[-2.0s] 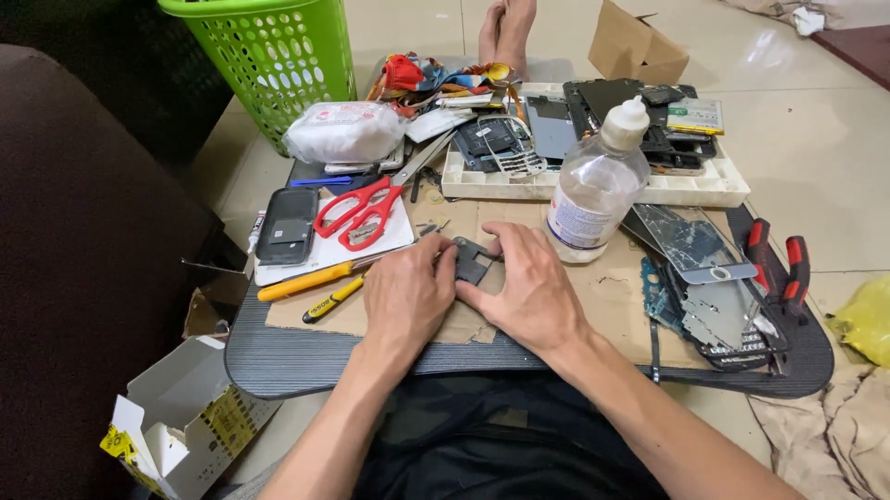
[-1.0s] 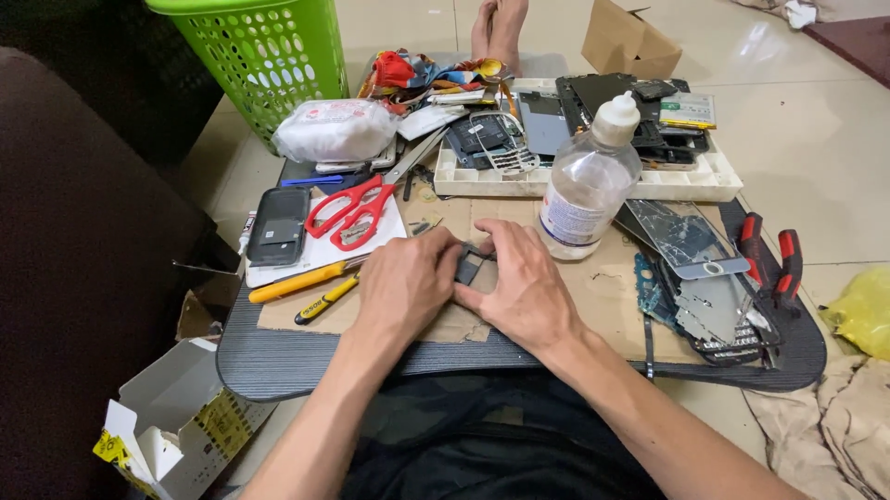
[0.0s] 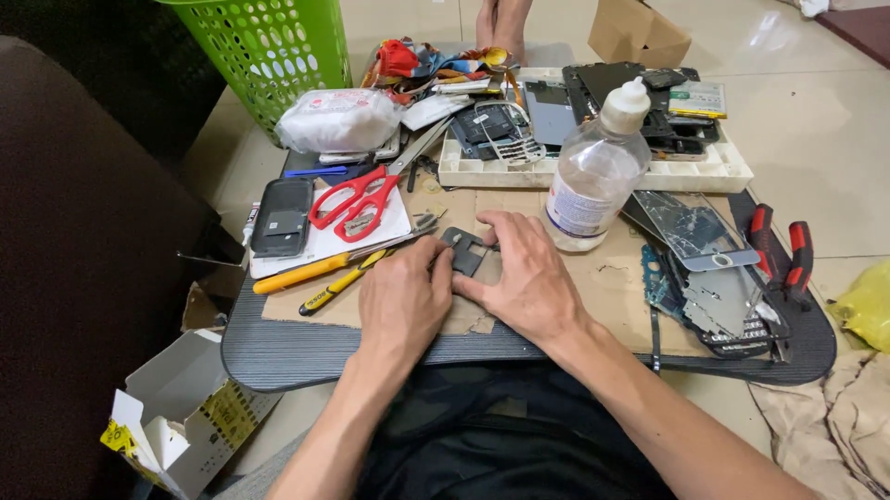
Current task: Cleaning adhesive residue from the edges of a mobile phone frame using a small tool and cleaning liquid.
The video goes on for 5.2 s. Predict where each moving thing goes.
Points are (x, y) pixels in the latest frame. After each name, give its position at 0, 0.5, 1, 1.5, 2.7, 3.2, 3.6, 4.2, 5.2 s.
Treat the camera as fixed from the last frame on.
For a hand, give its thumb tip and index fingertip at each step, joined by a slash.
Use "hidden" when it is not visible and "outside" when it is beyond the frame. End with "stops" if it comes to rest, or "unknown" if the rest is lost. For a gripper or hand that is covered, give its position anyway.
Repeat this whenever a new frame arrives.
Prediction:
right hand: (447, 283)/(479, 219) (452, 280)/(465, 247) (454, 280)/(471, 234) (445, 281)/(478, 224) stops

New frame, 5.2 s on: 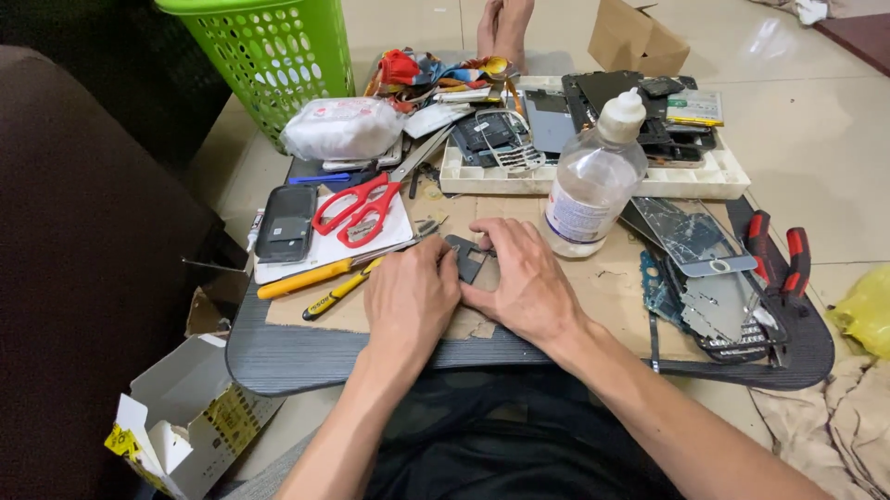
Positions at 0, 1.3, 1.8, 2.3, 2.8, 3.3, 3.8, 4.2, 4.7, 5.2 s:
right hand: (447, 290)/(473, 226) (449, 286)/(471, 229) (448, 286)/(472, 231) (449, 284)/(475, 232) (440, 291)/(489, 238) (449, 285)/(497, 251) stops

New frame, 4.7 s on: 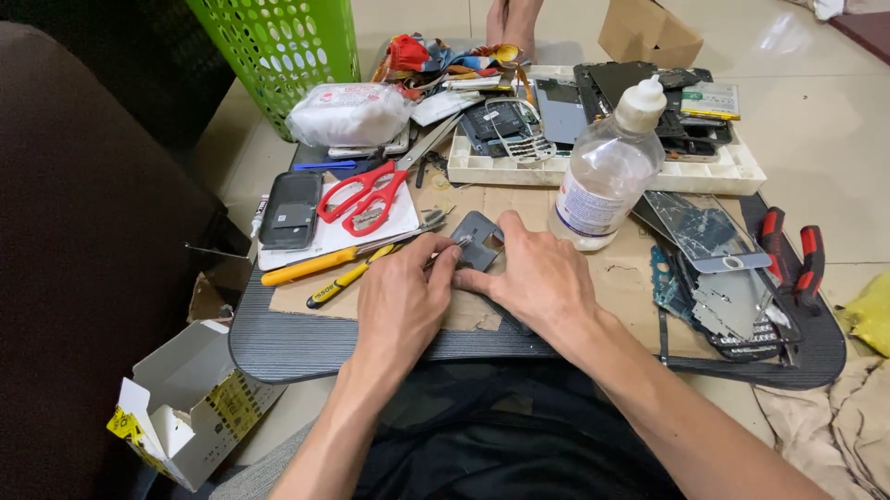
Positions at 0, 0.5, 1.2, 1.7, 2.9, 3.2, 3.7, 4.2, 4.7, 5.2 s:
black phone frame: (478, 242) (481, 241) (477, 247) (479, 244) (473, 245) (471, 246) (456, 244) (465, 242) (462, 224) (461, 222)
small metal scraping tool: (441, 253) (448, 249) (447, 247) (447, 250) (419, 255) (418, 255) (396, 241) (400, 237) (432, 263) (437, 261)
left hand: (450, 252)/(456, 250) (458, 244)/(463, 247) (453, 242)/(459, 244) (453, 247)/(462, 249) (435, 242)/(449, 241) (434, 241)/(444, 238) (413, 226)/(425, 221) (410, 228)/(422, 225) (440, 254)/(450, 245) (446, 255)/(454, 244)
right hand: (452, 275)/(504, 243) (455, 273)/(507, 244) (459, 281)/(506, 254) (460, 276)/(508, 247) (462, 279)/(503, 247) (456, 279)/(499, 249) (430, 283)/(486, 240) (439, 241)/(483, 249) (463, 241)/(452, 213) (463, 240)/(453, 214)

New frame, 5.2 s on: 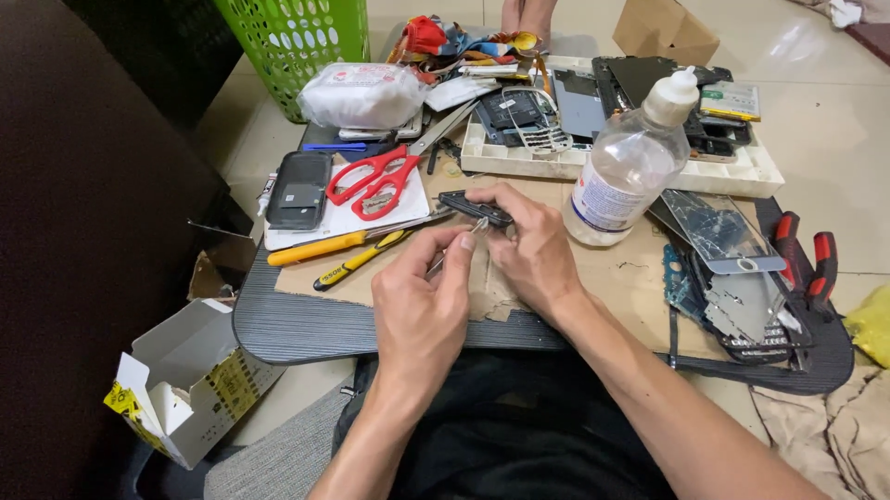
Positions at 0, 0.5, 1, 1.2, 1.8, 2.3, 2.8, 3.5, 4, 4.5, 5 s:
black phone frame: (476, 210) (474, 218) (481, 218) (481, 218) (476, 220) (484, 210) (478, 221) (461, 240) stops
small metal scraping tool: (453, 247) (466, 247) (463, 256) (462, 255) (462, 253) (443, 243) (439, 265) (412, 273) (417, 258) (430, 262) hidden
left hand: (463, 241)/(471, 231) (468, 249)/(470, 252) (457, 266)/(463, 262) (455, 268)/(459, 267) (455, 262)/(461, 259) (451, 237)/(464, 231) (465, 250)/(472, 251) (428, 259)/(439, 259) (429, 248)/(429, 248) (441, 259)/(439, 259) (434, 252)/(432, 256)
right hand: (477, 228)/(469, 201) (497, 238)/(460, 199) (506, 249)/(450, 209) (502, 253)/(452, 213) (499, 248)/(448, 212) (493, 216)/(469, 191) (471, 231)/(462, 209) (476, 259)/(452, 230) (473, 245)/(450, 209) stops

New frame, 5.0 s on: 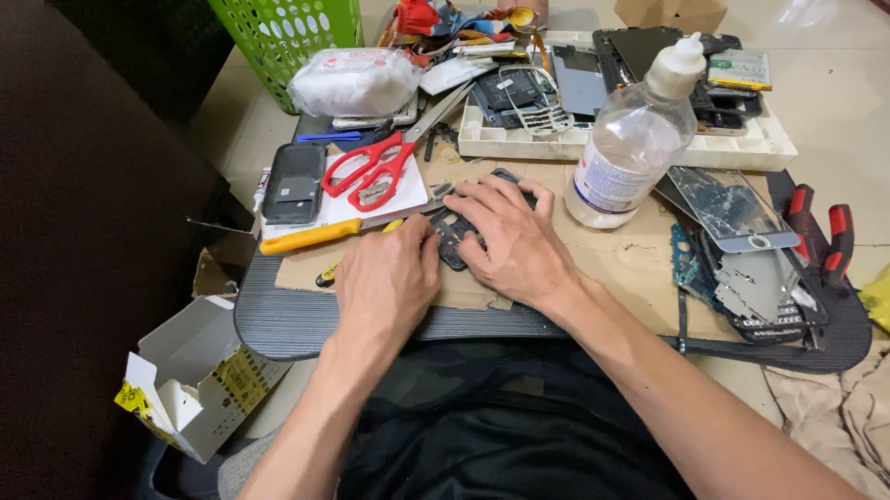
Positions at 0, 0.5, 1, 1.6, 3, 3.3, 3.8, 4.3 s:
small metal scraping tool: hidden hidden hidden (410, 242) (407, 237) (429, 237) hidden hidden
left hand: (428, 241)/(427, 245) (423, 230)/(422, 238) (432, 230)/(427, 238) (423, 241)/(425, 241) (417, 232)/(425, 235) (435, 231)/(433, 238) (442, 230)/(436, 243) (450, 232)/(445, 241)
right hand: (470, 233)/(446, 202) (468, 236)/(447, 205) (468, 236)/(447, 206) (468, 237)/(447, 206) (460, 238)/(464, 193) stops

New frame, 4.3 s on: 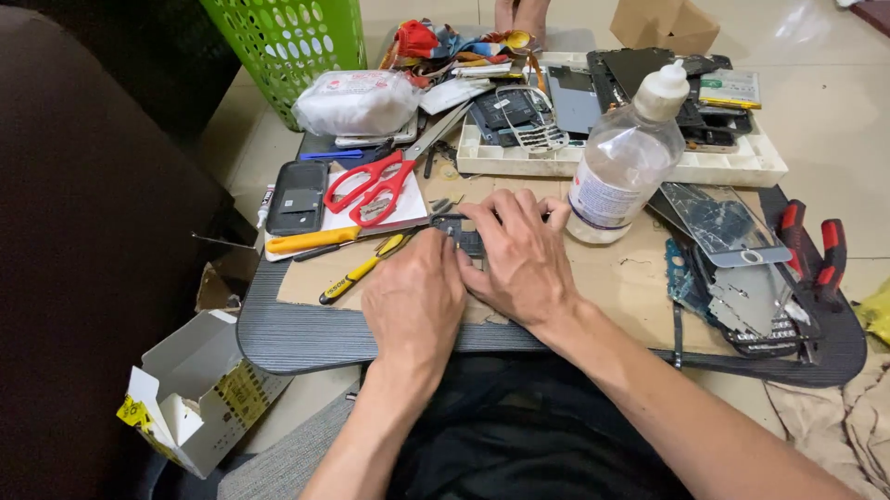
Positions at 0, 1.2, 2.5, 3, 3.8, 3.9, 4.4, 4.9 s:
black phone frame: (464, 239) (465, 240) (462, 233) (446, 275) (451, 254) stops
small metal scraping tool: hidden hidden (395, 219) (397, 264) (412, 280) stops
left hand: (450, 246)/(445, 255) (446, 245)/(438, 265) (401, 221)/(407, 216) (410, 257)/(414, 258) (425, 272)/(430, 279) stops
right hand: (462, 248)/(461, 209) (458, 250)/(462, 211) (465, 226)/(467, 212) (414, 316)/(441, 252) (430, 279)/(446, 228) stops

